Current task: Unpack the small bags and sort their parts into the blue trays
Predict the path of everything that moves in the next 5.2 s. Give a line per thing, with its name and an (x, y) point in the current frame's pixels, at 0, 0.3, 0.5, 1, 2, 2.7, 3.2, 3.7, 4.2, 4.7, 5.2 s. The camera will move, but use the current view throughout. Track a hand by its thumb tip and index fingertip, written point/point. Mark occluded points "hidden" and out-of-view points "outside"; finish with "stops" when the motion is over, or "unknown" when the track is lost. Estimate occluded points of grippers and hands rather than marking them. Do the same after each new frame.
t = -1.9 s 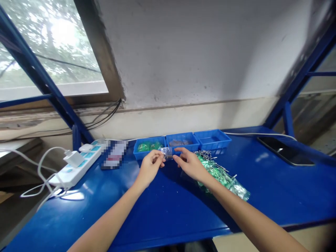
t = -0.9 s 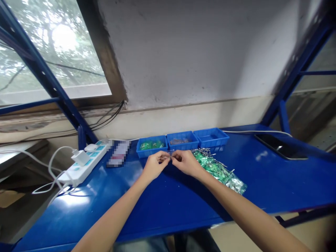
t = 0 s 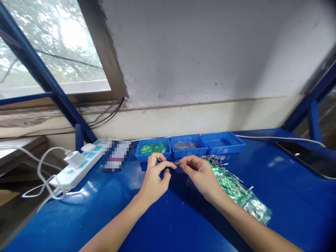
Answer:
small clear plastic bag: (177, 164) (175, 164) (178, 166) (186, 150) hidden hidden hidden hidden hidden hidden hidden
small clear plastic bag: hidden hidden hidden hidden (174, 162) (176, 165) (181, 166) (180, 163) (177, 164) (273, 117) hidden
small green parts bag: (258, 209) (258, 209) (258, 209) (258, 209) (258, 209) (258, 209) (258, 209) (258, 209) (258, 209) (210, 212) (185, 165)
left hand: (168, 168)/(174, 169) (172, 164)/(174, 170) (173, 170)/(174, 171) (173, 173)/(178, 172) (169, 165)/(170, 167) (175, 163)/(176, 168) (175, 171)/(181, 172) (176, 173)/(184, 169) (174, 166)/(176, 166) (204, 203)/(196, 190) (179, 170)/(177, 172)
right hand: (180, 163)/(180, 163) (185, 168)/(177, 169) (186, 170)/(178, 168) (195, 153)/(193, 154) (190, 155)/(192, 155) (184, 167)/(176, 167) (185, 156)/(186, 168) (183, 160)/(184, 162) (181, 169)/(178, 167) (257, 131)/(263, 127) (190, 153)/(186, 165)

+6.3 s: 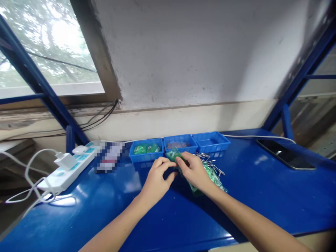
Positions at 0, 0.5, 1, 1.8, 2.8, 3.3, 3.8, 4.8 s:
small green parts bag: (174, 156) (154, 152) (156, 143) (153, 143) (156, 148) hidden hidden hidden
small green parts bag: hidden hidden hidden hidden hidden (178, 160) (179, 161) (172, 166)
left hand: (174, 170)/(176, 166) (154, 149)/(152, 148) (154, 141)/(154, 136) (163, 154)/(159, 147) (158, 147)/(158, 144) (167, 155)/(171, 162) (175, 172)/(180, 174) (171, 161)/(176, 164)
right hand: (177, 158)/(177, 166) (183, 179)/(169, 170) unknown

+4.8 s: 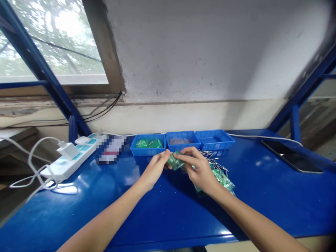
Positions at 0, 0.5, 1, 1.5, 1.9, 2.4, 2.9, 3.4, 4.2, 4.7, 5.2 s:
small green parts bag: (175, 161) (138, 140) (145, 142) hidden hidden hidden hidden hidden hidden hidden hidden
small green parts bag: hidden hidden hidden hidden (177, 160) (181, 155) (179, 157) (174, 154) (143, 141) stops
left hand: (174, 156)/(179, 159) (136, 137)/(131, 132) (146, 144)/(144, 140) (173, 158)/(175, 155) (172, 154)/(175, 161) (177, 164)/(181, 162) (173, 160)/(179, 156) (173, 159)/(172, 145) (144, 146)/(144, 139) (174, 159)/(174, 152) (171, 159)/(171, 153)
right hand: (186, 160)/(174, 157) (188, 157)/(181, 155) (189, 158)/(187, 153) (186, 157)/(184, 157) (184, 161)/(176, 158) (183, 156)/(182, 158) (182, 160)/(179, 161) (184, 158)/(180, 160) (185, 160)/(182, 156) (183, 161)/(180, 162) (186, 161)/(175, 161)

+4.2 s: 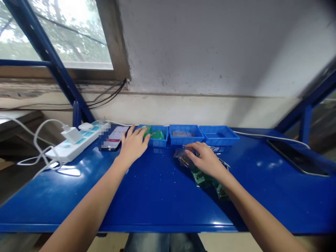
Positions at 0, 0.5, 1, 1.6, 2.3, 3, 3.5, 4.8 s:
left hand: (147, 135)/(147, 129) (175, 150)/(176, 143) (173, 149)/(173, 143) (175, 149)/(179, 151) (175, 148)/(176, 143) (178, 152)/(178, 152) (177, 151)/(177, 153) (174, 145)/(174, 145)
right hand: (187, 151)/(184, 148) (185, 152)/(182, 153) (187, 153)/(177, 152) (185, 149)/(179, 146) (180, 155)/(181, 145) (181, 153)/(182, 154) (185, 146)/(185, 152) (182, 150)/(182, 151)

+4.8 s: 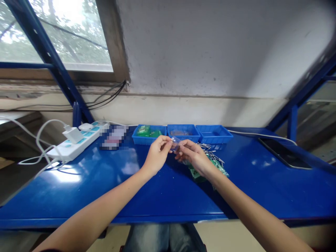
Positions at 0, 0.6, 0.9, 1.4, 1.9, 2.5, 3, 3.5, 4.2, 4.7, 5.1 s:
left hand: (172, 142)/(172, 143) (178, 149)/(177, 146) (176, 148)/(176, 147) (173, 151)/(180, 152) (181, 163)/(182, 162) (175, 155)/(178, 149) (175, 151)/(176, 154) (173, 145)/(173, 149) (174, 146)/(173, 149) (174, 149)/(177, 150) (173, 142)/(176, 148)
right hand: (179, 147)/(180, 148) (178, 149)/(180, 152) (179, 153)/(178, 150) (182, 145)/(184, 146) (190, 143)/(187, 142) (180, 153)/(180, 152) (180, 149)/(183, 153) (179, 152)/(177, 151) (186, 149)/(174, 151) (182, 141)/(179, 151) (185, 149)/(174, 145)

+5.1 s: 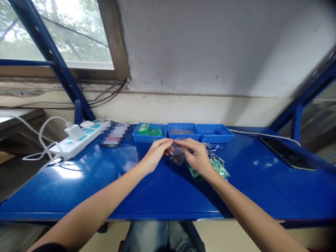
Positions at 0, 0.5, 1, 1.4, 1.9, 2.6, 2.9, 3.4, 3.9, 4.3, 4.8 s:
small clear plastic bag: (176, 148) (179, 145) (247, 100) hidden hidden hidden hidden hidden hidden hidden hidden
small clear plastic bag: hidden hidden (175, 156) (174, 145) (178, 138) (178, 144) (172, 141) (172, 140) (177, 132) (231, 115) hidden
small clear plastic bag: hidden hidden hidden (180, 160) (180, 160) (180, 160) (180, 160) (180, 160) (180, 160) (177, 157) (172, 144)
left hand: (172, 140)/(175, 147) (173, 150)/(179, 152) (177, 160)/(173, 155) (171, 148)/(169, 147) (171, 146)/(174, 147) (174, 147)/(177, 149) (170, 140)/(173, 145) (167, 140)/(170, 140) (174, 153)/(173, 152) (175, 158)/(174, 156) (168, 149)/(172, 151)
right hand: (184, 147)/(173, 144) (181, 142)/(179, 150) (244, 108)/(247, 105) (192, 130)/(191, 129) (178, 141)/(179, 138) (179, 139)/(178, 149) (178, 143)/(172, 142) (178, 139)/(174, 147) (189, 137)/(185, 134) (227, 125)/(230, 113) (174, 143)/(171, 140)

